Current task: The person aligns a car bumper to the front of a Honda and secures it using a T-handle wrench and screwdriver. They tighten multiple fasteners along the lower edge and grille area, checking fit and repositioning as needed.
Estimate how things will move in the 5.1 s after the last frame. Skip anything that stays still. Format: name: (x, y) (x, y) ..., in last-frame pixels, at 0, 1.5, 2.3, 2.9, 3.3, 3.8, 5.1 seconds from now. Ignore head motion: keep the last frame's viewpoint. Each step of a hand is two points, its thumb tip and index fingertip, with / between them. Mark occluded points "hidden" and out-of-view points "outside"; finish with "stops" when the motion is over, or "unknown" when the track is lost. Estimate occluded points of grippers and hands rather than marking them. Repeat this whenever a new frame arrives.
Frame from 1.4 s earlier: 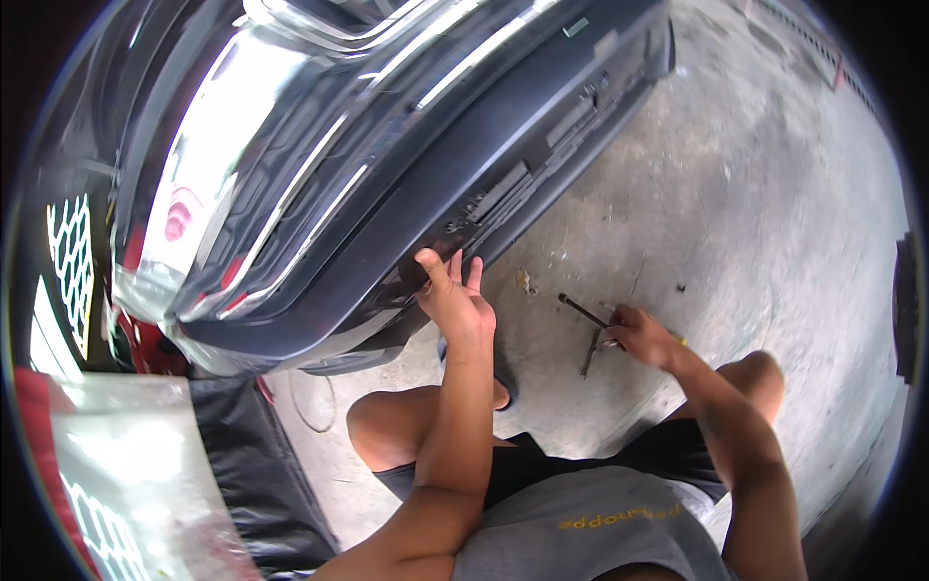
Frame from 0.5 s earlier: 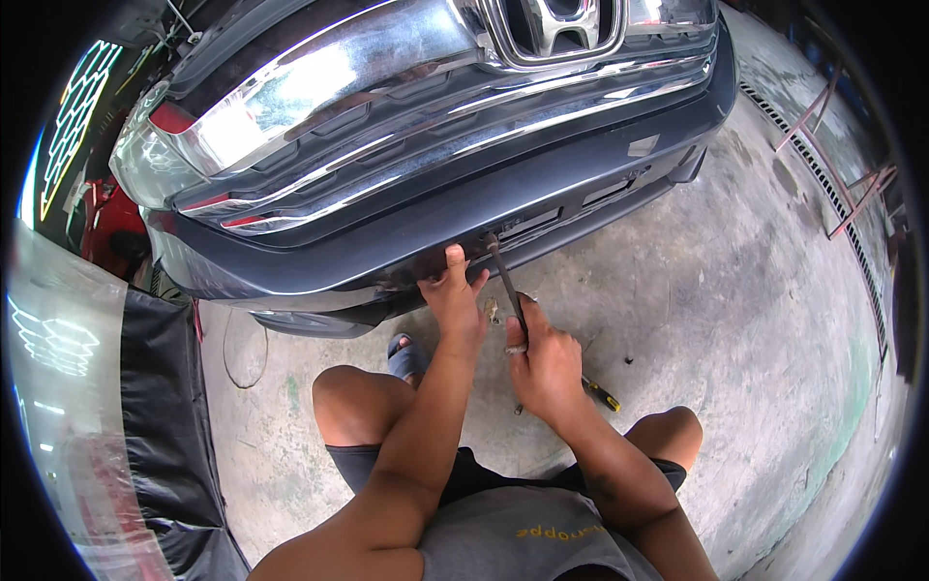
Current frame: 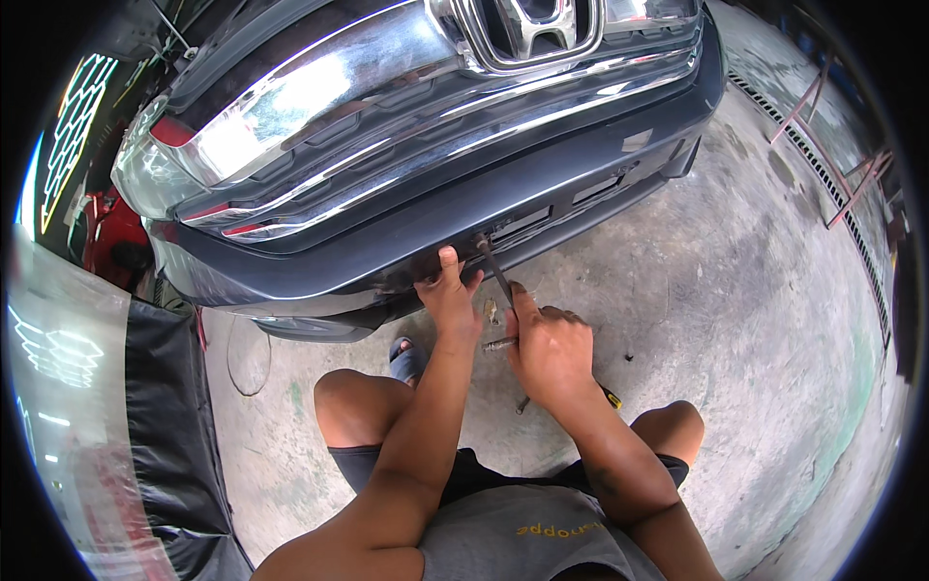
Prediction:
metal T-handle socket wrench: (504, 288) (509, 298) (521, 307) (514, 304) (519, 306) (516, 297) (511, 297)
left hand: (445, 246)/(434, 252) (491, 256)/(497, 257) (500, 253)/(513, 258) (495, 256)/(509, 259) (495, 261)/(508, 259) (493, 263)/(516, 259) (465, 260)/(487, 249)
right hand: (513, 318)/(519, 289) (549, 334)/(543, 337) (512, 340)/(543, 334) (500, 354)/(531, 325) (550, 329)/(565, 313) (524, 343)/(542, 319) (528, 311)/(517, 321)

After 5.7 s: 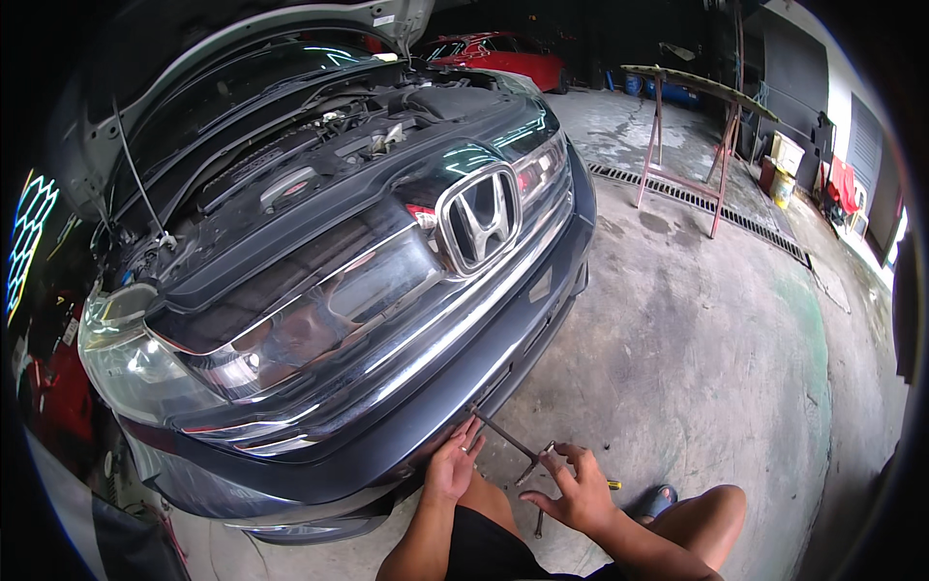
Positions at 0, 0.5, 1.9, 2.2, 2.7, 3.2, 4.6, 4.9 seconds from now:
metal T-handle socket wrench: (514, 442) (511, 438) (500, 436) (507, 439) (495, 434) (491, 430) (499, 400) (504, 408)
left hand: (460, 435)/(465, 419) (461, 433)/(468, 414) (464, 434)/(469, 417) (464, 434)/(467, 416) (463, 435)/(466, 418) (463, 435)/(466, 417) (572, 488)/(556, 477) (512, 476)/(495, 463)
right hand: (528, 486)/(552, 451) (549, 444)/(550, 436) (533, 477)/(553, 431) (554, 438)/(550, 433) (509, 469)/(525, 456) (496, 475)/(532, 462) (512, 458)/(505, 427) (515, 452)/(504, 422)

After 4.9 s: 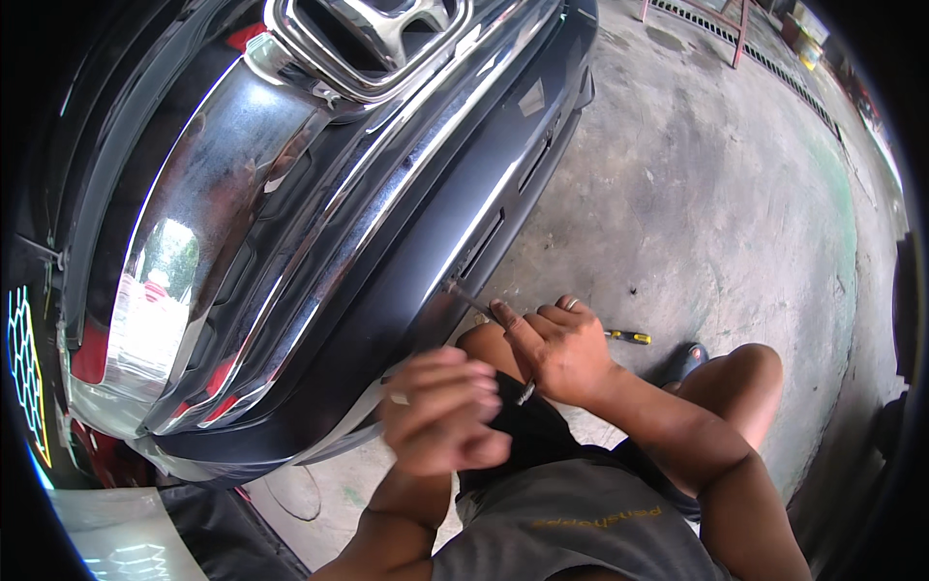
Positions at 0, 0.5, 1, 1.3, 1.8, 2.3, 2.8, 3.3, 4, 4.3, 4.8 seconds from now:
metal T-handle socket wrench: (488, 312) (573, 311) (638, 303) (602, 280) (618, 263) stops
small dark bolt: hidden (630, 299) hidden hidden hidden hidden (550, 159) (553, 147) (567, 128) (560, 127) (555, 121)
left hand: (508, 423)/(485, 395) (353, 320)/(340, 315) (420, 307)/(412, 255) (424, 308)/(402, 244) (414, 323)/(377, 260) (403, 313)/(368, 253) (506, 166)/(499, 69) (512, 150)/(478, 59) (513, 153)/(483, 59) stops
right hand: (522, 340)/(502, 304) (603, 340)/(585, 301) (620, 321)/(631, 327) (606, 300)/(613, 286) (618, 286)/(623, 279) (569, 172)/(572, 171) (533, 162)/(526, 160) (535, 152)/(525, 153) (549, 138)/(548, 126) (544, 139)/(546, 127) (539, 131)/(541, 118)

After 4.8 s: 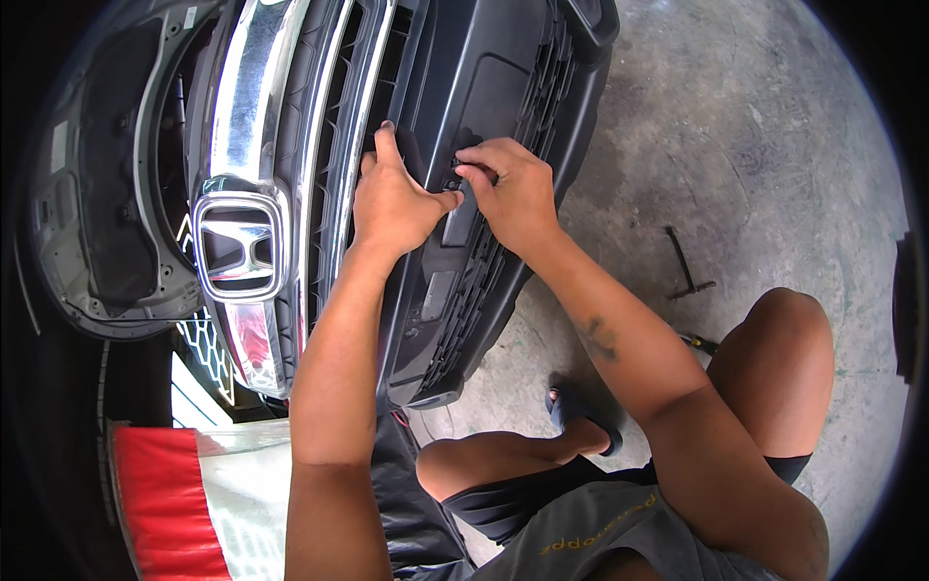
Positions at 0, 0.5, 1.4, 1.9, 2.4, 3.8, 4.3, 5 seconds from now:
small dark bolt: (457, 163) (459, 165) (462, 163) (463, 160) (501, 143) (459, 163) (458, 164) hidden
right hand: (464, 168)/(462, 151) (468, 168)/(464, 156) (461, 170)/(471, 159) (472, 169)/(475, 149) (504, 149)/(502, 126) (466, 171)/(465, 160) (465, 172)/(466, 161) (461, 172)/(477, 168)

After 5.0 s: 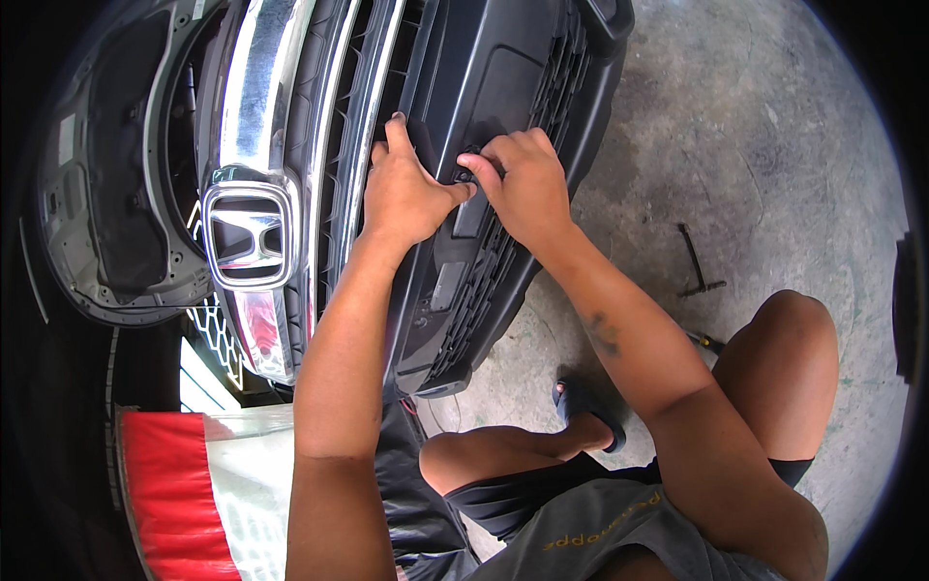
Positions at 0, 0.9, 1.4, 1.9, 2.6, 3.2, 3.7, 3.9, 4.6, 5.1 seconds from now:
metal T-handle socket wrench: (694, 260) (694, 260) (694, 260) (692, 254) (575, 205) (494, 191) (465, 193) (470, 194) (509, 191) (505, 194)
left hand: (466, 192)/(393, 120) (464, 190)/(393, 119) (474, 191)/(390, 113) (456, 149)/(400, 115) (428, 134)/(422, 112) (514, 184)/(550, 176) (520, 163)/(533, 146) (521, 161)/(531, 149) (535, 148)/(546, 137) (539, 143)/(549, 142)
right hand: (473, 162)/(489, 158) (477, 161)/(476, 152) (602, 187)/(612, 184) (708, 290)/(706, 281) (629, 210)/(623, 189) (570, 194)/(561, 169) (578, 196)/(541, 165) (572, 195)/(542, 165) (593, 200)/(608, 168) (589, 223)/(583, 169)

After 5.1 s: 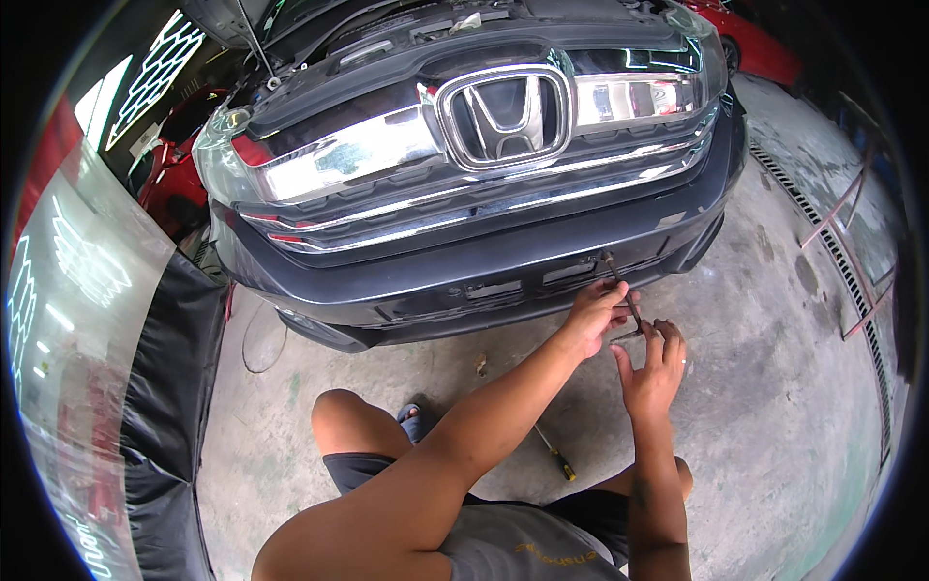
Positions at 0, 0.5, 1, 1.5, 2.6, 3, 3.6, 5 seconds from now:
left hand: (626, 284)/(625, 287) (626, 278)/(625, 283) (620, 281)/(624, 282) (621, 277)/(618, 282) (618, 278)/(620, 281) (620, 277)/(628, 282) (620, 273)/(629, 280) (621, 317)/(608, 365)
right hand: (623, 344)/(650, 324) (628, 343)/(670, 319) (626, 344)/(669, 324) (638, 339)/(678, 319) (653, 326)/(669, 315) (652, 318)/(663, 313) (657, 305)/(642, 321) (624, 328)/(633, 326)

